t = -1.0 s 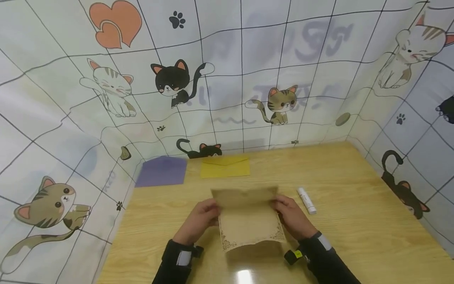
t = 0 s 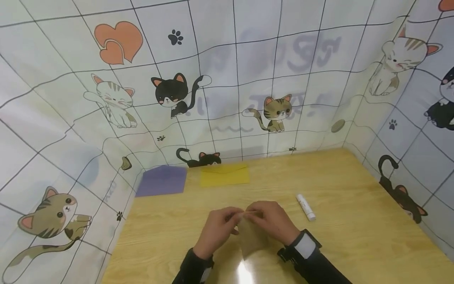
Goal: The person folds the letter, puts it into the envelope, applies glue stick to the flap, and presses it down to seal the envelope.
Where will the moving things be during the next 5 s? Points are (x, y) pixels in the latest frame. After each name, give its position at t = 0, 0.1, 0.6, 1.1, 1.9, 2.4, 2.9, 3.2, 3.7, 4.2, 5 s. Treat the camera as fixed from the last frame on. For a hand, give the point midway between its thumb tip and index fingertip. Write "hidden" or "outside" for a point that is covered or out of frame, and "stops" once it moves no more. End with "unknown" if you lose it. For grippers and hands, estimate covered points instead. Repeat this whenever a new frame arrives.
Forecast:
tan letter paper with ornate border: (252, 235) (251, 238) (243, 224) (242, 231) (239, 232) (245, 227) (249, 230) (247, 231) (227, 211) (255, 187) (245, 200)
purple envelope: (162, 181) (162, 181) (162, 181) (162, 181) (162, 181) (162, 181) (166, 201) (169, 212) (200, 200) (225, 201) (230, 200)
left hand: (247, 214) (246, 216) (233, 211) (239, 217) (231, 218) (188, 188) unknown
right hand: (247, 216) (248, 215) (255, 212) (250, 222) (250, 217) (256, 223) (257, 228) (255, 227) (241, 218) (264, 197) (254, 208)

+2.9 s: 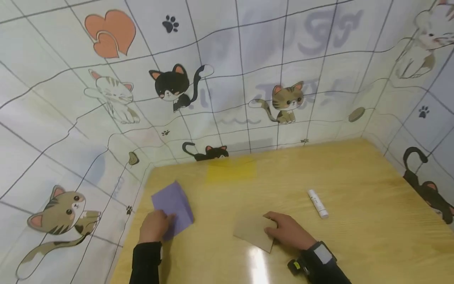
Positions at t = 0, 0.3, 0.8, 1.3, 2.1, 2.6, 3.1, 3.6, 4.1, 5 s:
white glue stick: (318, 203) (318, 203) (318, 203) (318, 203) (318, 203) (318, 203) (318, 203) (318, 203) (312, 192) (255, 218)
tan letter paper with ornate border: (255, 230) (254, 230) (231, 211) (263, 185) (253, 199) hidden hidden hidden hidden hidden
purple envelope: (172, 197) (175, 209) (204, 199) (228, 202) (233, 201) (237, 209) (232, 199) (239, 214) (235, 207) (235, 207)
right hand: (265, 226) (263, 225) (247, 217) (272, 195) (261, 206) (257, 215) (267, 207) (274, 213) (311, 192) (259, 221)

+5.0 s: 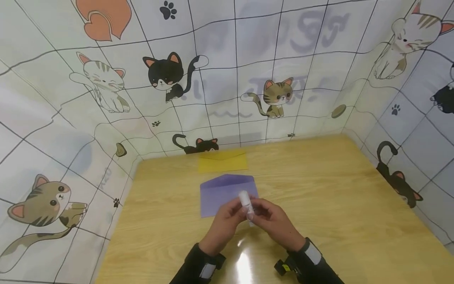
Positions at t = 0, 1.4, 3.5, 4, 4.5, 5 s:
white glue stick: (248, 207) (249, 215) (242, 198) (243, 196) (242, 198) (250, 177)
translucent glue stick cap: (243, 196) (207, 185) hidden hidden hidden hidden
left hand: (254, 202) (219, 185) (250, 194) stops
right hand: (251, 209) (250, 215) (252, 205) (256, 204) (254, 204) (249, 180)

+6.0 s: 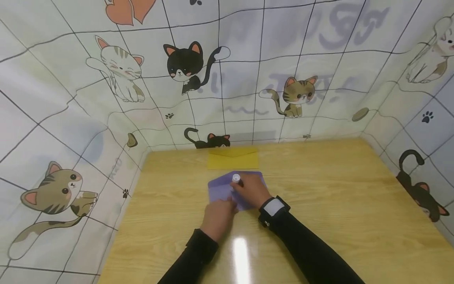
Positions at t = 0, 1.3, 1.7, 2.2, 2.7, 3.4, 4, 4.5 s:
white glue stick: (237, 181) (264, 205) (261, 202) (258, 202) (258, 203) (261, 204) (288, 190) hidden
left hand: (238, 208) (261, 197) (259, 198) (257, 197) (254, 196) (259, 199) (243, 195) (225, 180)
right hand: (239, 186) (268, 204) (264, 213) (263, 210) (264, 209) (262, 208) (285, 196) unknown

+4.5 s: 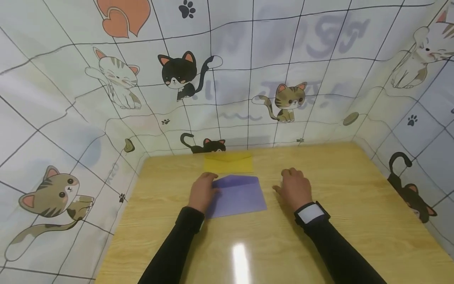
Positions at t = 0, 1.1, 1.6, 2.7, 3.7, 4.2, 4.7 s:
purple envelope: (236, 196) (236, 208) (237, 208) (240, 207) (232, 201) (228, 190) (229, 192)
left hand: (220, 183) (232, 204) (227, 206) (230, 206) (222, 201) (219, 191) (219, 189)

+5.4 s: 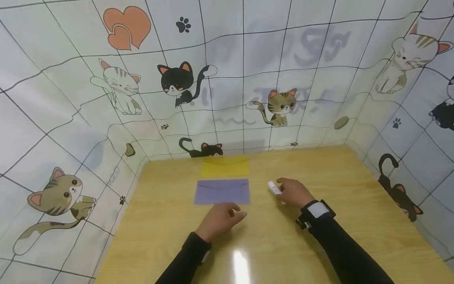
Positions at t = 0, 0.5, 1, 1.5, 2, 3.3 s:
white glue stick: (276, 190) (231, 202) (229, 199) (230, 195) (233, 201) hidden
translucent glue stick cap: (240, 215) (244, 211) (247, 207) (246, 200) (245, 206) hidden
left hand: (246, 213) (248, 199) (248, 201) (245, 213) (246, 217) unknown
right hand: (280, 191) (241, 210) (250, 205) (249, 200) (249, 207) unknown

